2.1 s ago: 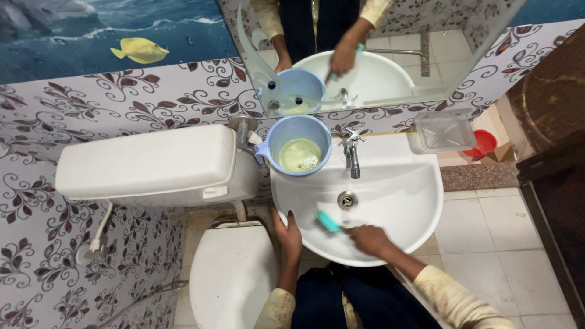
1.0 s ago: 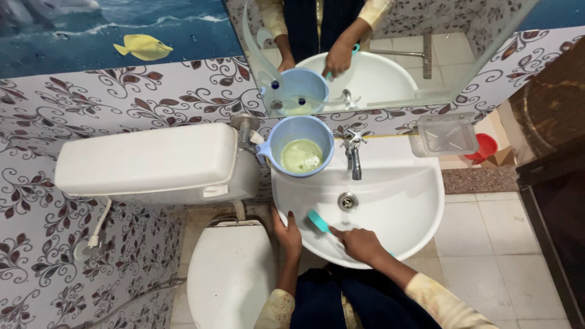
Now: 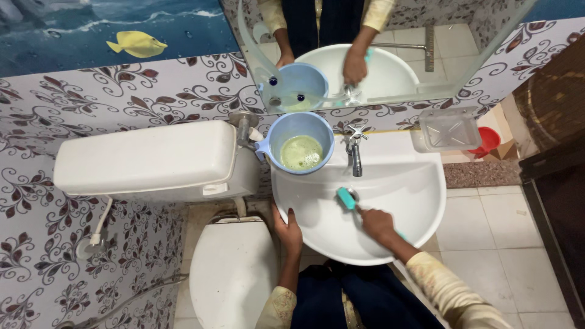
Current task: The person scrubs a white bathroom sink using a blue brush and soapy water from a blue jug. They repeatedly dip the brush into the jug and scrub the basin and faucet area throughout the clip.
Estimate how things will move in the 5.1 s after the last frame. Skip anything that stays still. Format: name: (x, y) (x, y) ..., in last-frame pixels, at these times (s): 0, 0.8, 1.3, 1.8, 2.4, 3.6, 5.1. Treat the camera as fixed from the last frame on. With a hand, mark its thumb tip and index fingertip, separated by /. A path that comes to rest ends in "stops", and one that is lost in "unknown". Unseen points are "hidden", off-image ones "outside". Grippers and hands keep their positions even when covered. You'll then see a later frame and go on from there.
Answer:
turquoise scrub brush: (355, 207) (357, 216) (349, 209) (348, 211) (371, 214) (356, 205) (375, 239)
left hand: (291, 210)/(276, 198) (291, 210)/(280, 197) (351, 222)/(352, 208) (348, 235)/(342, 214) (357, 233)/(363, 214) (347, 222)/(351, 203) (356, 250)/(362, 242)
right hand: (364, 219)/(355, 205) (358, 232)/(360, 211) (350, 230)/(348, 218) (402, 200)/(401, 189) (416, 196)/(416, 189) (432, 201)/(433, 184) (427, 201)/(432, 188)

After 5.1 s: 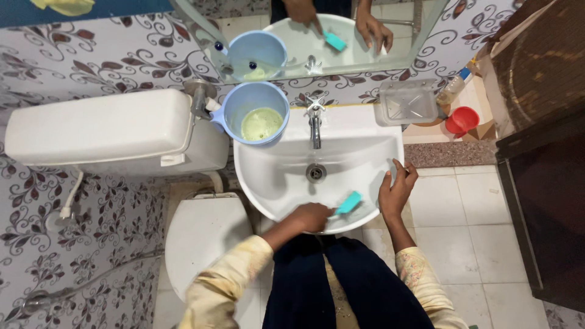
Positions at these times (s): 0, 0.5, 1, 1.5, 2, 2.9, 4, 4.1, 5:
turquoise scrub brush: (338, 211) (341, 209) (345, 206) (343, 203) (321, 197) (309, 197) (339, 204) (317, 194) (313, 187)
left hand: (319, 221)/(327, 214) (320, 215)/(330, 209) (320, 215)/(330, 212) (325, 212)/(334, 205) (313, 202)/(316, 201) (300, 208)/(305, 205) (323, 217)/(330, 208) (308, 207)/(310, 203) (306, 196)/(306, 193)

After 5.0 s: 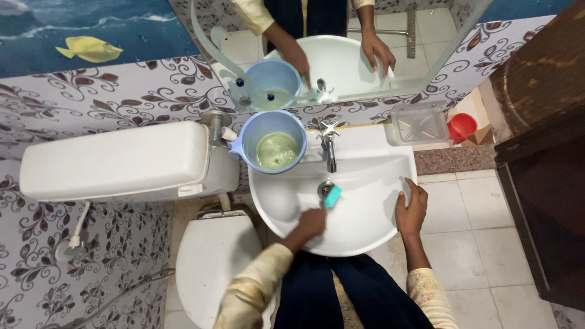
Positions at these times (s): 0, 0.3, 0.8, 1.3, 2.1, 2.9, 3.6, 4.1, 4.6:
turquoise scrub brush: (326, 205) (326, 210) (358, 223) (333, 211) (348, 218) (307, 197) (307, 194) (313, 201) (350, 220)
left hand: (320, 215)/(319, 211) (320, 222)/(322, 213) (342, 238)/(349, 225) (324, 223)/(329, 217) (337, 232)/(340, 222) (302, 210)/(303, 199) (301, 209)/(301, 193) (310, 217)/(310, 205) (339, 234)/(345, 226)

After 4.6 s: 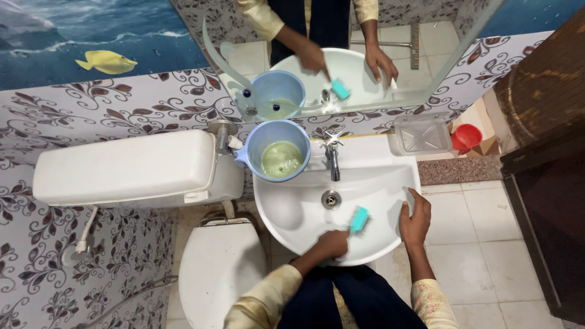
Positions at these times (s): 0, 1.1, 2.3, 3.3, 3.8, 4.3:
turquoise scrub brush: (352, 230) (338, 218) (347, 218) (317, 207) (332, 219) (358, 230)
left hand: (342, 244)/(347, 235) (335, 238)/(337, 220) (336, 233)/(344, 218) (311, 221)/(315, 206) (322, 231)/(328, 217) (343, 245)/(352, 231)

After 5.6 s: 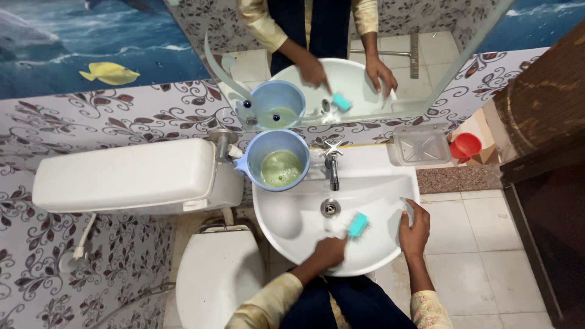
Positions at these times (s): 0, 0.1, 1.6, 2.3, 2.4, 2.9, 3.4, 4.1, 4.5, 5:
turquoise scrub brush: (349, 235) (322, 219) (330, 224) (360, 240) (354, 243) (356, 244) (333, 224) (358, 206) (312, 230) (306, 212)
left hand: (338, 251)/(346, 234) (319, 234)/(322, 218) (322, 236)/(325, 222) (345, 252)/(354, 240) (339, 254)/(349, 242) (339, 255)/(350, 245) (335, 230)/(335, 240) (298, 214)/(296, 209) (257, 197)/(256, 196) (252, 194)/(259, 201)
right hand: (405, 213)/(408, 200) (405, 213)/(408, 201) (403, 213)/(405, 200) (404, 213)/(406, 201) (404, 213)/(406, 201) (402, 213)/(404, 201) (353, 227)/(360, 211) (378, 226)/(370, 213) (332, 240)/(330, 235) (323, 223)/(321, 217)

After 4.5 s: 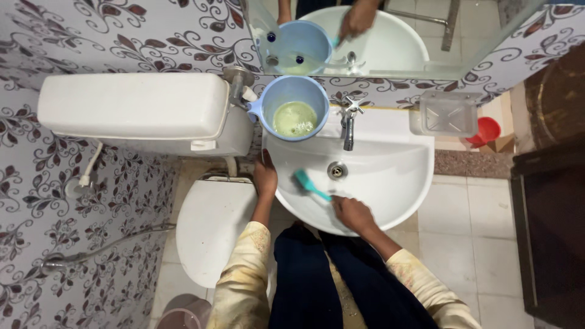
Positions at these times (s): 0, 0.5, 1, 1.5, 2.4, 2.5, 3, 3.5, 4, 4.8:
turquoise scrub brush: (317, 191) (313, 173) (296, 171) (312, 170) (302, 104) (303, 105) (307, 109) (302, 121) (299, 114) (305, 118)
left hand: (266, 150)/(264, 150) (262, 145)/(268, 154) (259, 147)/(260, 145) (258, 144)/(264, 151) (285, 146)/(274, 130) stops
right hand: (336, 204)/(334, 199) (329, 185)/(328, 180) (313, 187)/(309, 172) (325, 185)/(319, 172) (326, 101)/(320, 101) (323, 100)/(323, 100) stops

